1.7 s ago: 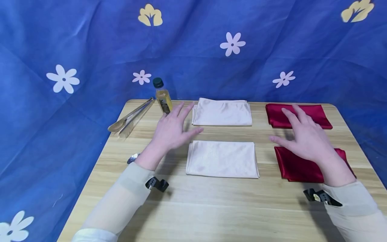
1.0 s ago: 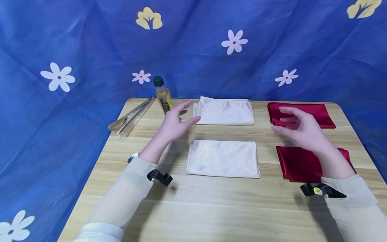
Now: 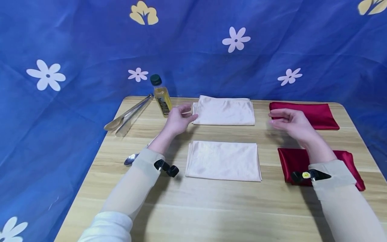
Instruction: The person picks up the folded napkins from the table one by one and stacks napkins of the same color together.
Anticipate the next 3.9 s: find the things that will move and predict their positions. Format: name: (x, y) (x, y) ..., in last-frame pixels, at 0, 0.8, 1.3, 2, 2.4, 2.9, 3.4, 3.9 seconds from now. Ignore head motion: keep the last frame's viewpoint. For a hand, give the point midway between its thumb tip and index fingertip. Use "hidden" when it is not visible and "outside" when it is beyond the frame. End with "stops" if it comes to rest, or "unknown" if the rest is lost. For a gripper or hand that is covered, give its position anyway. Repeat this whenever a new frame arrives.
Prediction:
left hand: (184, 110) (184, 112) (187, 117) (188, 113) stops
right hand: (261, 117) (245, 116) (243, 116) (242, 119) (242, 119) (241, 121) (240, 111) (240, 114)

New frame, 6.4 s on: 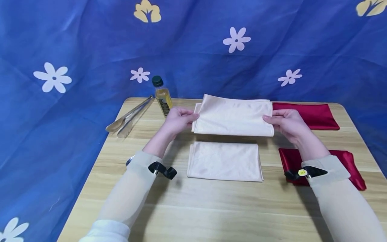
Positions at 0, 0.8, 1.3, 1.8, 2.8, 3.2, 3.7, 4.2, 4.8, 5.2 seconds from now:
folded white napkin: (233, 117) (233, 123) (231, 127) (231, 128) (230, 132) (230, 133) (229, 136) (228, 139) (227, 143) (227, 147)
left hand: (187, 115) (185, 122) (185, 125) (184, 126) (183, 129) (182, 132) (181, 135) (181, 137) (181, 141) (180, 145)
right hand: (253, 118) (254, 124) (254, 127) (253, 128) (253, 130) (252, 133) (252, 135) (251, 137) (250, 142) (249, 146)

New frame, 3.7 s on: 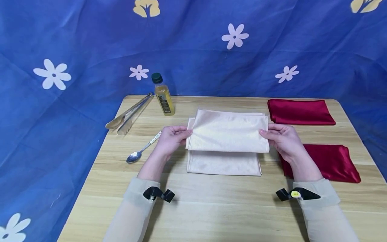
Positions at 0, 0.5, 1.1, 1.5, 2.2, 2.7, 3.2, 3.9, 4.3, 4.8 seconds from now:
folded white napkin: (228, 132) (227, 134) (227, 138) (226, 143) (226, 148) (226, 150) (226, 153) stops
left hand: (181, 131) (181, 133) (181, 138) (180, 141) (181, 147) stops
right hand: (251, 130) (250, 132) (249, 137) (249, 141) (248, 147) (246, 150) stops

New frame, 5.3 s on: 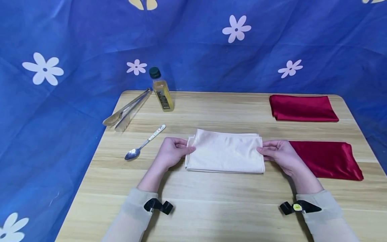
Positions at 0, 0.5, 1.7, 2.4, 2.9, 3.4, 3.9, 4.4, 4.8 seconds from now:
left hand: (182, 149) (180, 147) (188, 124) (209, 116) (223, 110) (238, 107) (257, 110) (263, 108) (267, 104)
right hand: (248, 148) (249, 149) (290, 136) (315, 129) (329, 123) (332, 117) (332, 109) (329, 109) (323, 111)

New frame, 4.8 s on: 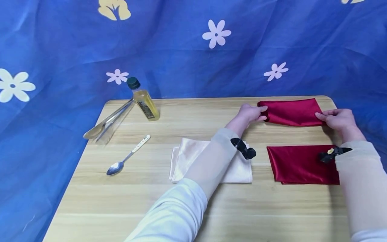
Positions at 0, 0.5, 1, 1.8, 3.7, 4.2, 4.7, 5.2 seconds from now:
folded red satin napkin: (291, 112) (291, 114) (291, 114) (289, 114) (296, 122) (300, 127) (304, 132) (308, 137)
left hand: (254, 109) (255, 116) (260, 110) (252, 110) (253, 118) (257, 125) (259, 131) (262, 137)

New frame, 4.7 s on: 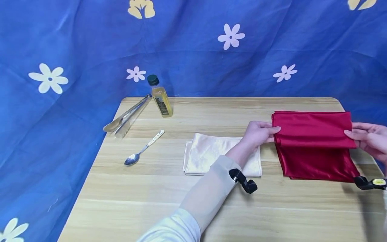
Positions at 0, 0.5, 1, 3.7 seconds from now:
folded red satin napkin: (313, 130) (317, 134) (321, 141) (321, 160)
left hand: (270, 128) (272, 135) (275, 142) (276, 157)
right hand: (337, 128) (341, 133) (347, 138) unknown

